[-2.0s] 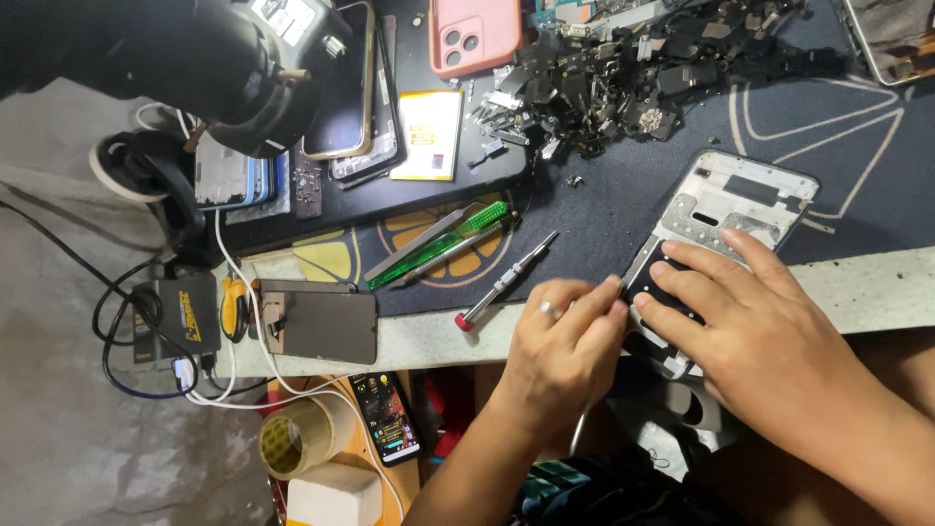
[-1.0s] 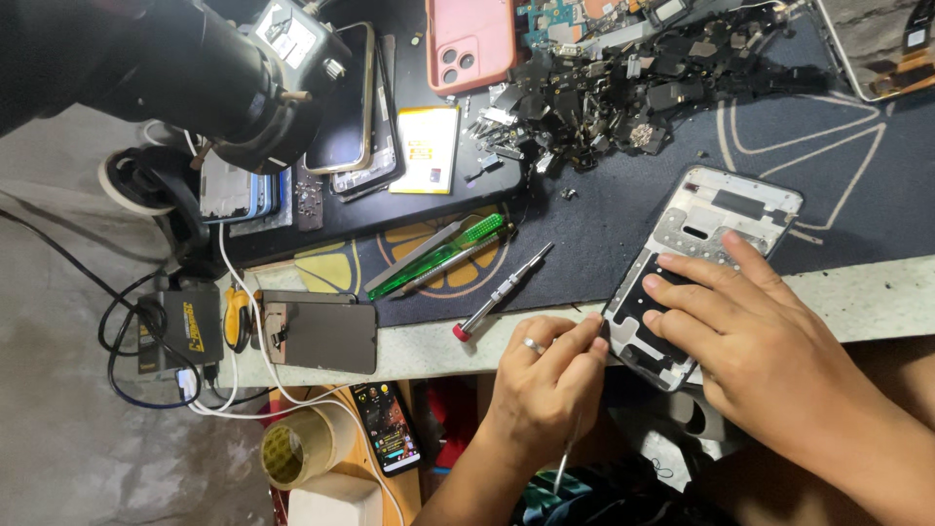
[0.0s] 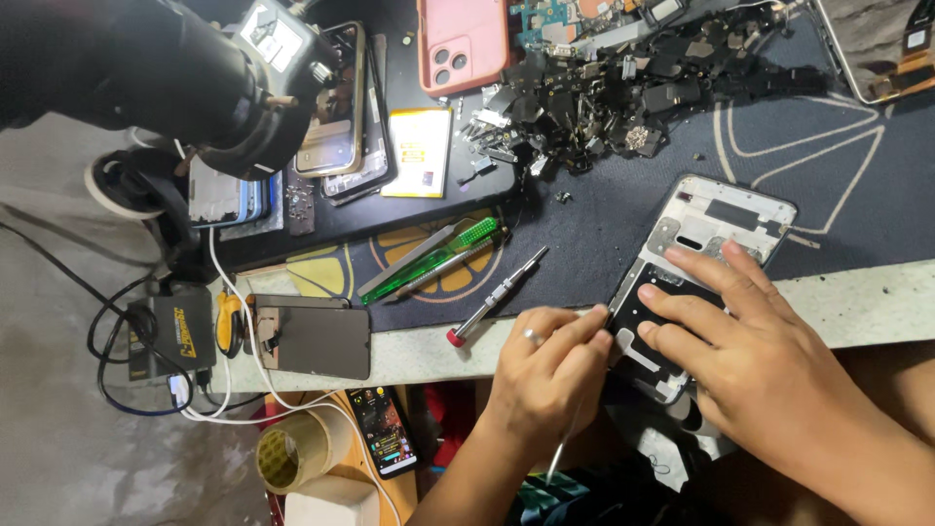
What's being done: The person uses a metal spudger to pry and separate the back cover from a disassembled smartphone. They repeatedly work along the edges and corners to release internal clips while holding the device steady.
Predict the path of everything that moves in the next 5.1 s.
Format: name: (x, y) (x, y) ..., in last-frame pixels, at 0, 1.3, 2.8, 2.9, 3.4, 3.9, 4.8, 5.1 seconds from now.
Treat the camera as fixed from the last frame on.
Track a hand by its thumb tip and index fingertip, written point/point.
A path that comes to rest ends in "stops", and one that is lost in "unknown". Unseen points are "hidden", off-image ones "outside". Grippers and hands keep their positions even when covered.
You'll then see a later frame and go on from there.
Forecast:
metal spudger: (577, 400) (571, 420) (574, 405) (575, 404) (579, 404) (581, 393) (582, 380) (588, 378)
left hand: (608, 339)/(601, 339) (588, 356)/(579, 361) (598, 338)/(589, 337) (599, 341)/(589, 343) (602, 334)/(595, 335) (608, 321)/(599, 324) (614, 317)/(609, 313) (617, 323)/(614, 310)

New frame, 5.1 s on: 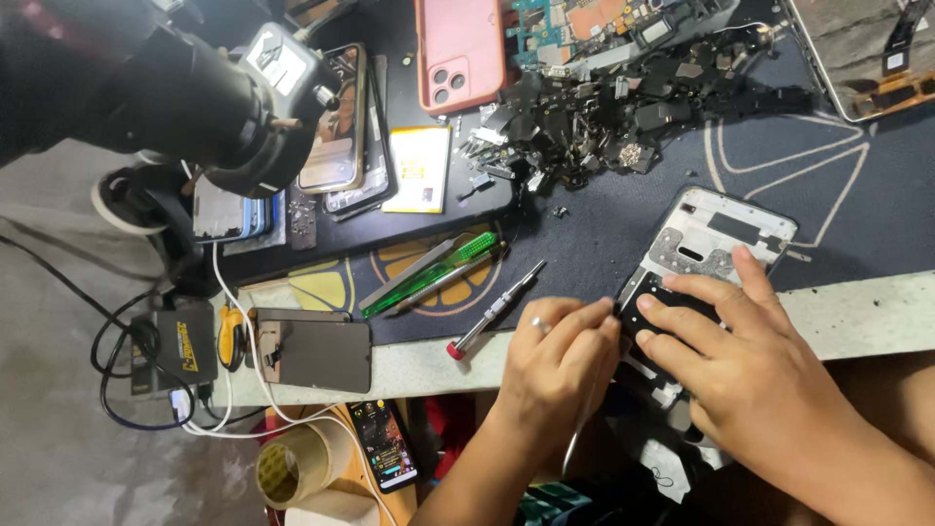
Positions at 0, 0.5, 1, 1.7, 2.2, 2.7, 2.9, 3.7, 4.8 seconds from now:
metal spudger: (589, 392) (560, 395) (549, 441) (555, 438) (570, 426) (581, 414) (584, 413) (570, 406) (562, 423)
left hand: (617, 337)/(614, 324) (607, 328)/(597, 323) (583, 384)/(577, 382) (583, 383)/(581, 378) (596, 370)/(592, 365) (606, 355)/(601, 352) (609, 353)/(604, 350) (594, 345)/(595, 337) (591, 384)/(594, 373)
right hand: (704, 377)/(647, 336) (711, 384)/(649, 339) (710, 377)/(651, 339) (713, 377)/(652, 340) (708, 382)/(647, 338) (706, 381)/(646, 338) (707, 378)/(648, 337) (707, 380)/(650, 338) (602, 338)/(612, 315)

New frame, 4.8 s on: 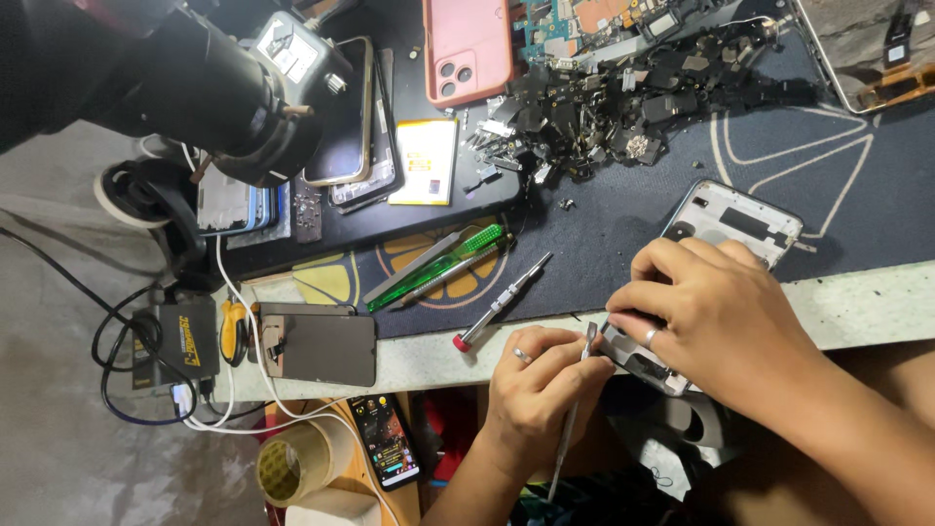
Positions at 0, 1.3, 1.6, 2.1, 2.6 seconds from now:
disassembled smartphone body: (700, 285) (741, 285) (745, 291) (742, 285) (742, 283)
metal spudger: (573, 412) (638, 381) (633, 365) (627, 360) (627, 359)
left hand: (601, 374)/(605, 362) (690, 379)/(649, 322) (677, 370)/(647, 308) (672, 369)/(640, 312) (669, 367)/(640, 315)
right hand: (612, 329)/(621, 306) (678, 285)/(680, 265) (667, 276)/(676, 265) (675, 276)/(678, 256) (683, 289)/(690, 278)

